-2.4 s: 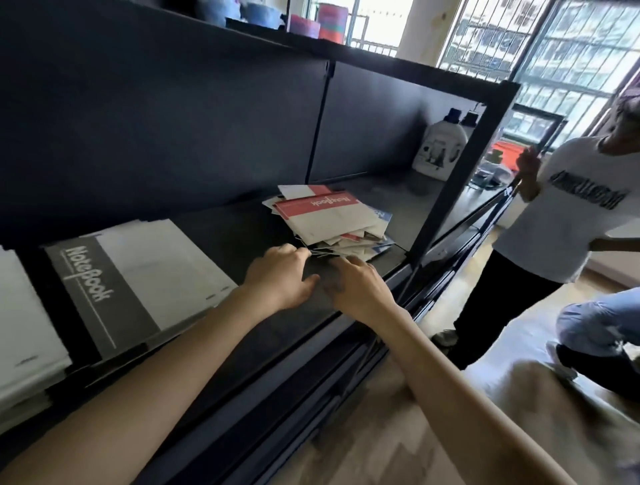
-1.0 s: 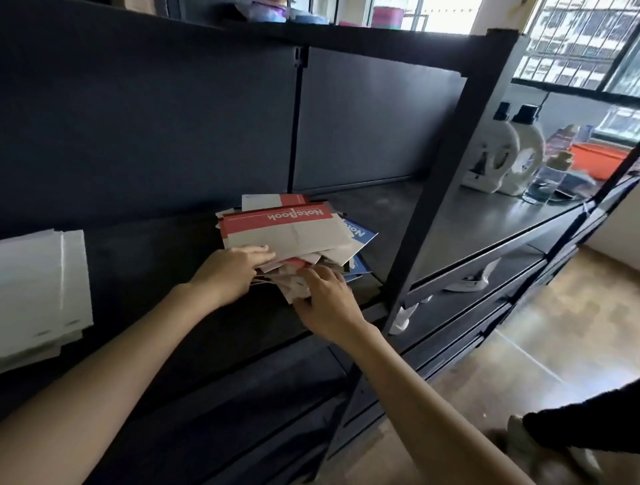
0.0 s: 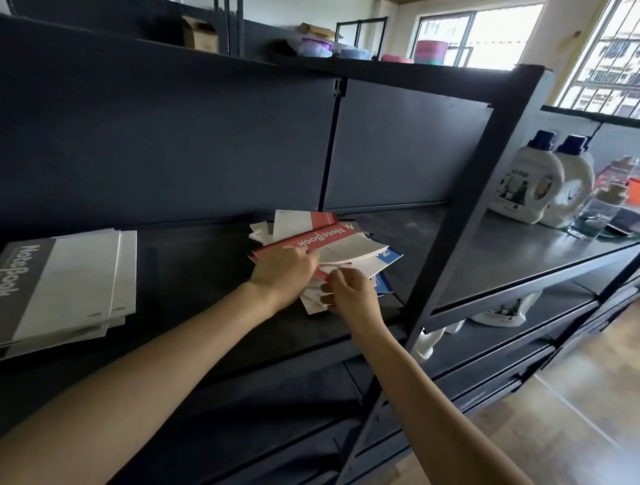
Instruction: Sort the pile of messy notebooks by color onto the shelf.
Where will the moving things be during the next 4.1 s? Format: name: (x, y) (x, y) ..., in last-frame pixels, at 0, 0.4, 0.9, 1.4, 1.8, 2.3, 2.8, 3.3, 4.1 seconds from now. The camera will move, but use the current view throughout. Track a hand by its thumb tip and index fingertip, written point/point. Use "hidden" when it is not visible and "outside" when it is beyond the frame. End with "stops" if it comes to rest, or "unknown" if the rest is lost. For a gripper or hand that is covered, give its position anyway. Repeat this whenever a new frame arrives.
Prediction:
red and white notebook: (320, 249) (336, 260) (325, 262) (333, 247) (322, 263) (318, 267) (225, 257) (65, 274) outside
left hand: (321, 261)/(315, 250) (326, 266)/(313, 260) (289, 268)/(271, 239) (311, 258)/(304, 241) (311, 289)/(302, 267) (308, 301)/(320, 271) (200, 296)/(216, 266) outside outside
right hand: (333, 270)/(324, 276) (339, 293)/(338, 277) (345, 285)/(340, 282) (354, 263)/(369, 243) (335, 291)/(332, 278) (335, 305)/(318, 287) (219, 293)/(206, 277) outside outside

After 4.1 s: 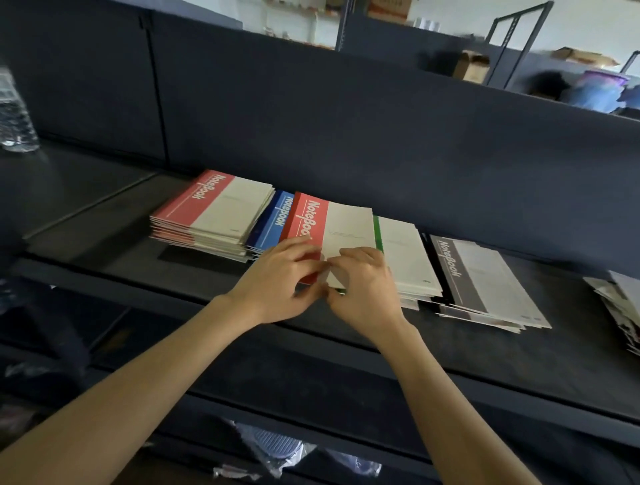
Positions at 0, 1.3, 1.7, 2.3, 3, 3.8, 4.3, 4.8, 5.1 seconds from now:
red and white notebook: (330, 238) (223, 203) (232, 207) stops
left hand: (326, 285)/(324, 268) (206, 221)/(220, 207) (242, 233)/(254, 221) (465, 343)/(474, 319) outside outside outside outside outside
right hand: (329, 286)/(328, 267) (215, 218)/(223, 220) (248, 249)/(253, 245) (471, 353)/(459, 340) outside outside outside outside outside

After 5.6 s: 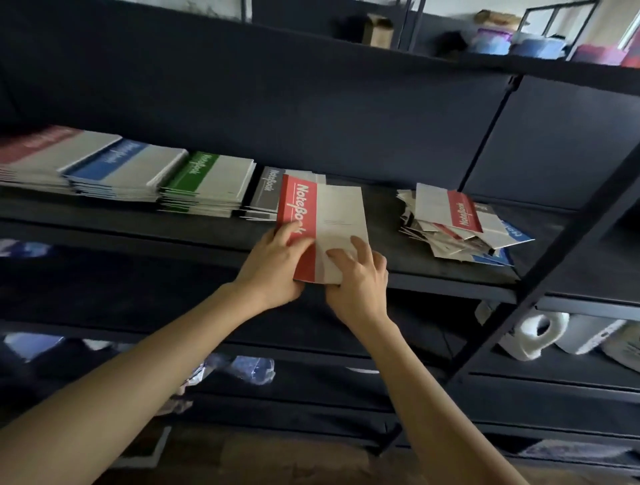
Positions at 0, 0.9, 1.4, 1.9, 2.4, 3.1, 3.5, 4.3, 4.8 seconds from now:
red and white notebook: (322, 230) outside outside outside (48, 143) (52, 147) stops
left hand: (302, 276)/(313, 228) outside outside outside (29, 149)/(44, 142) (61, 170)/(82, 159) (151, 221)/(178, 205) (317, 276)/(338, 254) (407, 267)/(420, 248)
right hand: (333, 278)/(327, 244) outside outside (5, 172)/(14, 147) (25, 159)/(57, 159) (69, 179)/(97, 168) (158, 225)/(188, 213) (315, 283)/(344, 272) (404, 274)/(420, 266)

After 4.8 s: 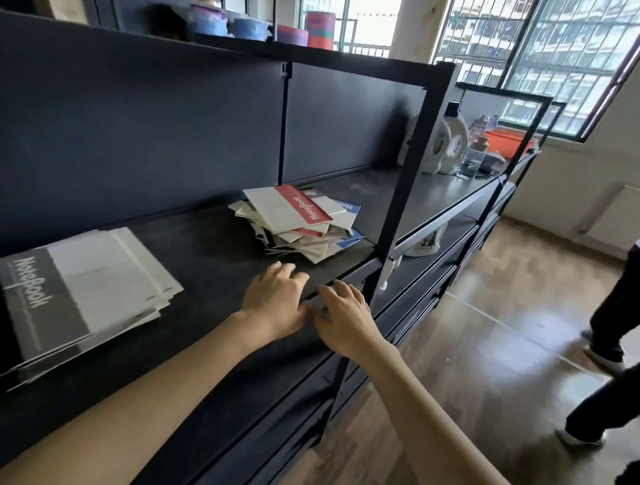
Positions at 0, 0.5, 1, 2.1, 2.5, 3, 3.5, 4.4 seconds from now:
red and white notebook: (287, 207) (287, 207) (287, 211) (293, 206) (244, 198) (190, 251) outside outside
left hand: (310, 297)/(306, 268) (317, 229)/(309, 215) (314, 231)/(289, 211) (286, 220)/(240, 219) (242, 222)/(236, 214) (168, 265)/(159, 262) outside unknown
right hand: (311, 305)/(315, 286) (323, 253)/(320, 233) (323, 241)/(317, 220) (306, 223)/(307, 217) (306, 237)/(304, 228) (271, 232)/(260, 224) (99, 330)/(115, 310) unknown

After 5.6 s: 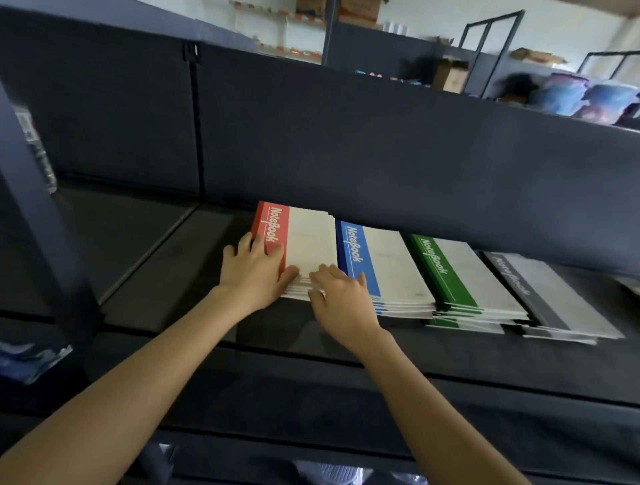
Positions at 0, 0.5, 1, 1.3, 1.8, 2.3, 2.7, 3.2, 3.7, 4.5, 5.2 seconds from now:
gray and white notebook: outside outside outside outside outside outside outside outside outside (584, 296) (522, 286)
left hand: (296, 264)/(279, 248) (384, 310)/(382, 280) (508, 362)/(497, 336) (586, 379)/(567, 354) outside outside outside outside outside (629, 350)/(618, 311) (595, 310)/(561, 305)
right hand: (313, 284)/(309, 271) (387, 334)/(387, 306) (522, 384)/(531, 355) (613, 402)/(614, 375) outside outside outside outside outside (639, 316)/(632, 285) (593, 326)/(562, 310)

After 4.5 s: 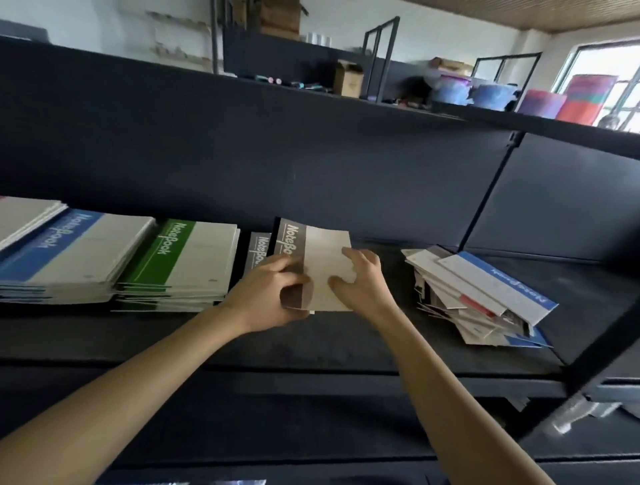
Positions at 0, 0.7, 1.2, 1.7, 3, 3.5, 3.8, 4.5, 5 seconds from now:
gray and white notebook: (312, 265) (275, 261) (277, 266) stops
blue and white notebook: (497, 286) (497, 286) (497, 286) (498, 287) (475, 290) (454, 286) (403, 264) (152, 238) (65, 244)
left hand: (306, 312)/(311, 275) (307, 277)/(295, 277) (422, 275)/(420, 267) (473, 275)/(453, 255) (445, 304)/(441, 293) (437, 308)/(436, 294) (382, 274)/(391, 251) (143, 271)/(158, 239) (54, 263)/(64, 257)
right hand: (331, 278)/(341, 249) (312, 294)/(298, 282) (426, 291)/(423, 279) (493, 281)/(495, 278) (456, 328)/(449, 308) (448, 310)/(432, 297) (415, 288)/(404, 275) (139, 271)/(153, 263) (53, 259)/(76, 273)

